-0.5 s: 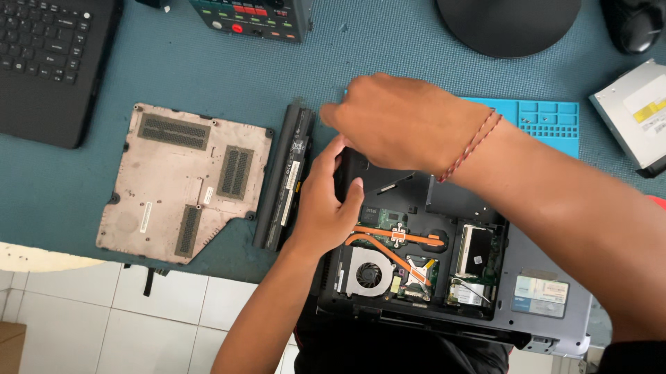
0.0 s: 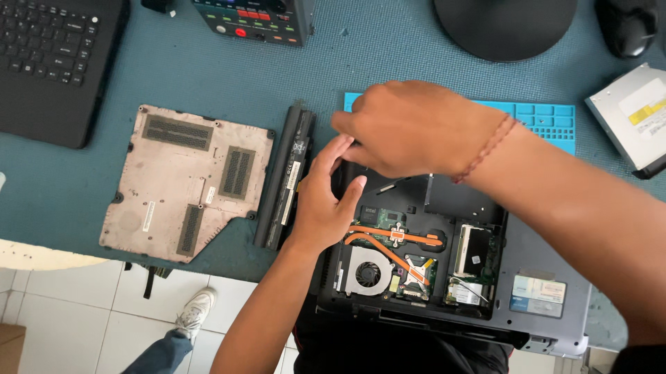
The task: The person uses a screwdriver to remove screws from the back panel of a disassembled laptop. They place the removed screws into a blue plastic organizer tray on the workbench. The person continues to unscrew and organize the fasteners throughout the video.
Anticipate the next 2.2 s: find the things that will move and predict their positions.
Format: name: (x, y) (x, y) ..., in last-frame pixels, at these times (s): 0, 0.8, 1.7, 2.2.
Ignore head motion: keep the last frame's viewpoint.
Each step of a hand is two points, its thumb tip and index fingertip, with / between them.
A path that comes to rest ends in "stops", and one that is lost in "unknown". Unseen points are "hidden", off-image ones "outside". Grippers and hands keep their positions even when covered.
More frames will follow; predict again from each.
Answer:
right hand: (347, 154)/(362, 135) (381, 138)/(354, 145) (382, 131)/(359, 136) (389, 135)/(358, 143)

